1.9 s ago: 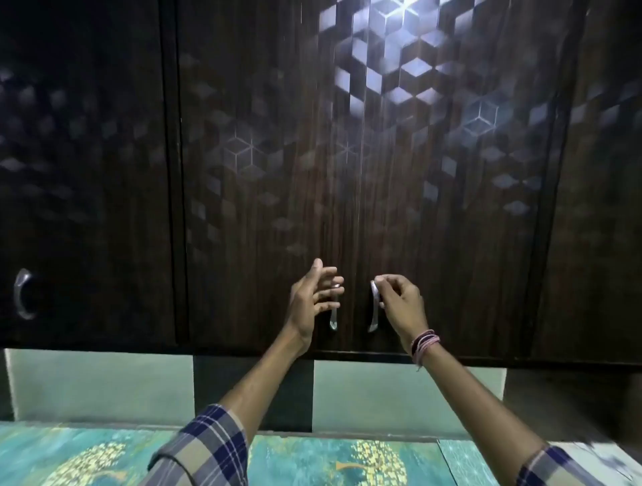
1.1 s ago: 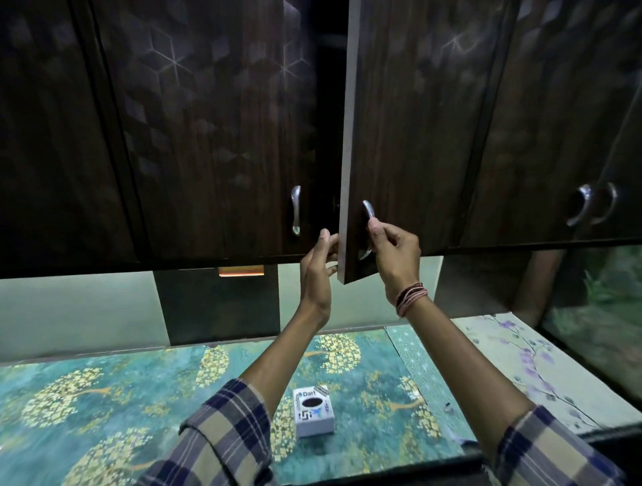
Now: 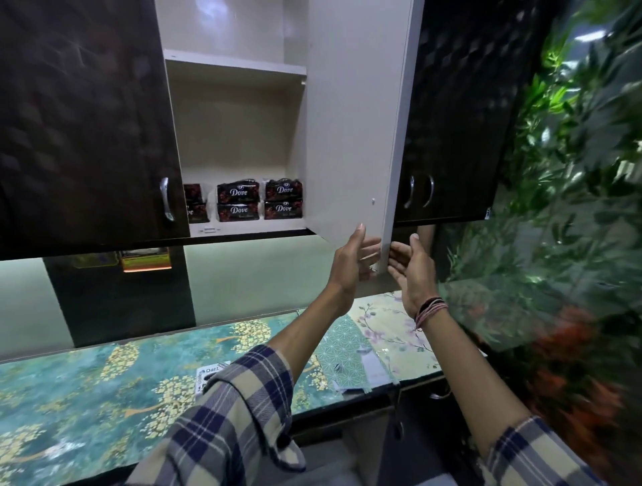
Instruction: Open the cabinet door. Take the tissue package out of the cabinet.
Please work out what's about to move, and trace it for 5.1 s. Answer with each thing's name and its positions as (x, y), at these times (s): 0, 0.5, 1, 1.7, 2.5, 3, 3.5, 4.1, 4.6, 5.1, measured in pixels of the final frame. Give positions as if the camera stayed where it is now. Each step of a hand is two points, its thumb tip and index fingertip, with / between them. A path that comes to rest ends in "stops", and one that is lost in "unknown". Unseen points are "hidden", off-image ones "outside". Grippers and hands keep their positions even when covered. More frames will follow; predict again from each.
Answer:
dark wooden cabinet door (right-hinged): (359, 120) (318, 176) stops
dark wooden cabinet door (left-hinged): (85, 125) (85, 125) (85, 125) (90, 140) outside outside outside stops
black and clear Dove tissue package: (193, 193) (193, 193) (193, 193) (193, 193) (193, 193) (193, 193) (193, 193) (193, 193) (174, 193) (160, 178)
stack of white tissues: hidden hidden hidden hidden hidden hidden hidden hidden (165, 187) (162, 168)
left hand: (362, 226)/(383, 242) (293, 218)/(322, 234) (142, 198)/(160, 203) (145, 193)/(166, 200) outside outside (10, 242)/(53, 241) (95, 167)/(121, 173) (101, 171)/(126, 178) (93, 177)/(119, 184)
right hand: (413, 238)/(388, 247) (358, 218)/(334, 229) (212, 223)/(204, 224) (187, 217)/(182, 217) (26, 264)/outside outside (138, 205)/(124, 224) (177, 165)/(187, 174) (170, 193)/(187, 196) (154, 179)/(177, 176)

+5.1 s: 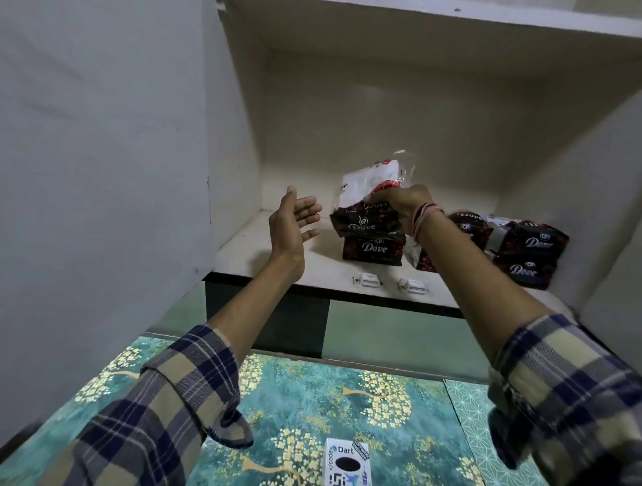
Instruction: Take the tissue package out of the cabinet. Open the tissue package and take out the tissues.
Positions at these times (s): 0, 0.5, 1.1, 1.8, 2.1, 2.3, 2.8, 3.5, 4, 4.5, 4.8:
black and clear Dove tissue package: (367, 200) (421, 358) (345, 439) (338, 405) (315, 412) (298, 426) (274, 425) stops
stack of white tissues: (368, 184) (436, 349) (355, 424) (347, 396) (360, 399) (363, 404) (293, 413) (297, 418) stops
white tissue box with stickers: (347, 465) (347, 465) (347, 465) (347, 465) (347, 465) (347, 465) (347, 465) (346, 449) (347, 433) (356, 439) (347, 455)
gray square tissue box lid: hidden hidden hidden hidden hidden hidden hidden hidden (337, 402) (331, 410) (326, 413)
left hand: (294, 191)/(318, 203) (319, 348)/(338, 348) (328, 439)/(324, 437) (325, 407)/(324, 409) (295, 416)/(291, 418) (276, 431)/(268, 427) (254, 431)/(248, 430) (291, 447)/(285, 444) (334, 435)/(341, 442) (321, 427)/(326, 442) (318, 430)/(321, 449)
right hand: (360, 201)/(381, 197) (412, 362)/(416, 349) (407, 433)/(404, 430) (346, 426)/(346, 425) (368, 427)/(366, 426) (374, 431)/(373, 429) (296, 445)/(297, 443) (320, 470)/(358, 442) (350, 445)/(356, 429) (367, 456)/(354, 458) outside/(356, 485)

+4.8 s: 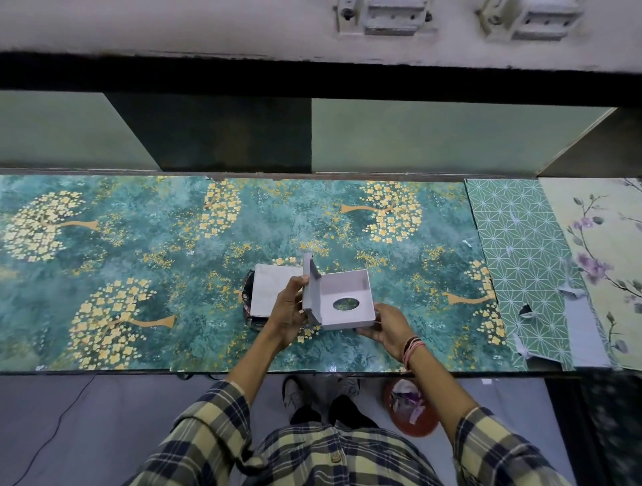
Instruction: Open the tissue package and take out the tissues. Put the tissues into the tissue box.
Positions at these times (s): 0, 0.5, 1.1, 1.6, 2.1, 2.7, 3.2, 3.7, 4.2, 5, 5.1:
stack of white tissues: (274, 289) (274, 289) (281, 286) (277, 286) (277, 283) (300, 251) (322, 265) (334, 280) (350, 295) stops
gray square tissue box lid: (311, 289) (309, 279) (344, 250) stops
left hand: (309, 276)/(317, 284) (292, 270)/(314, 274) (270, 282)/(257, 277) (275, 291)/(267, 290) (287, 275)/(276, 284) (299, 238)/(306, 248) (314, 243)/(322, 256) (329, 254)/(332, 262) (332, 287)/(333, 292) (330, 300)/(327, 302) (329, 300)/(327, 303)
right hand: (369, 311)/(358, 310) (375, 290)/(371, 299) (364, 261)/(372, 261) (320, 281)/(307, 271) (310, 300)/(299, 294) (345, 224)/(309, 246) (377, 237)/(337, 258) (369, 244)/(333, 255) (356, 285)/(355, 283) (348, 290)/(361, 292) (351, 292)/(368, 288)

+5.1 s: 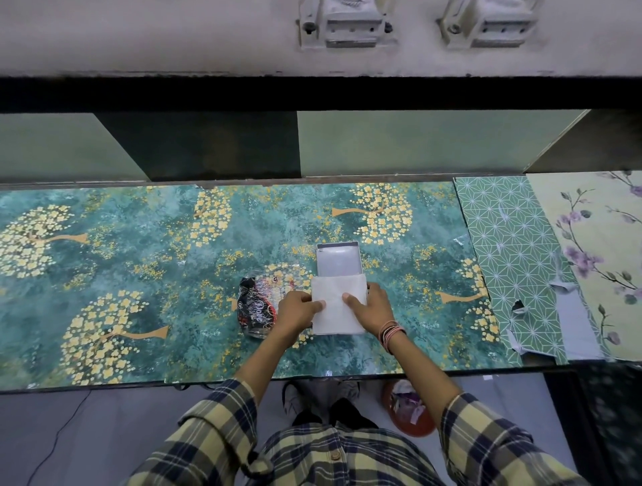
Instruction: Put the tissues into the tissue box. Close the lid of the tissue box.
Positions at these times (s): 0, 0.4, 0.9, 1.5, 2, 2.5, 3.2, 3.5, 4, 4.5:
gray square tissue box lid: (338, 260) (338, 260) (338, 260) (338, 260) (338, 260) (331, 254) (347, 291) (341, 305) stops
left hand: (322, 304)/(320, 307) (328, 312)/(330, 284) (329, 322)/(331, 293) (328, 317)/(331, 296) (324, 315)/(323, 301) (331, 244)/(339, 259) (320, 294)/(330, 303) (314, 306)/(315, 319) (311, 303)/(312, 316) (313, 305)/(309, 310)
right hand: (344, 296)/(360, 291) (352, 311)/(351, 287) (351, 319)/(343, 296) (346, 301)/(345, 290) (362, 275)/(372, 277) (349, 268)/(349, 258) (371, 297)/(368, 300) (364, 308)/(366, 317) (359, 308)/(365, 317) (359, 310)/(362, 309)

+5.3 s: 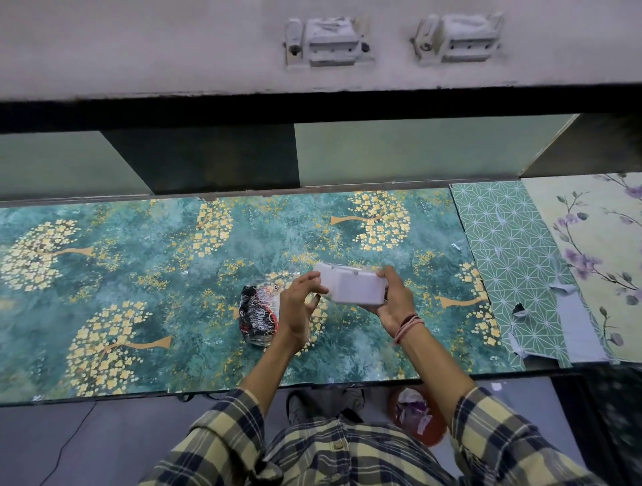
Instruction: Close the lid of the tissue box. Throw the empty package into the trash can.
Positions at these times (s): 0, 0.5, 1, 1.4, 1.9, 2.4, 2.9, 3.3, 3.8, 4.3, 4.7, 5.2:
black and clear Dove tissue package: (263, 314) (263, 314) (263, 314) (263, 314) (263, 314) (263, 314) (275, 320) (279, 312) (327, 347) (388, 402) (447, 460) (433, 429)
white tissue box with stickers: (354, 288) (335, 298) (339, 299) (338, 302) (338, 303) (341, 301) (341, 301) (341, 301) (341, 301) (341, 301) (341, 301) hidden
left hand: (322, 285)/(327, 287) (313, 273)/(324, 285) (318, 303)/(323, 302) (320, 310)/(325, 314) (320, 309)/(325, 309) (311, 308)/(316, 312) (254, 319)/(244, 315) (276, 292)/(284, 318) (327, 331)/(339, 340) (373, 381)/(382, 378) (428, 439)/(433, 440) (408, 419)/(414, 417)
right hand: (371, 271)/(372, 278) (359, 273)/(357, 274) (361, 299)/(359, 298) (358, 299)/(353, 297) (358, 302)/(349, 301) (368, 293)/(364, 291) (325, 310)/(322, 312) (319, 276)/(308, 297) (347, 327)/(344, 322) (395, 393)/(390, 411) (440, 460)/(443, 446) (428, 434)/(432, 435)

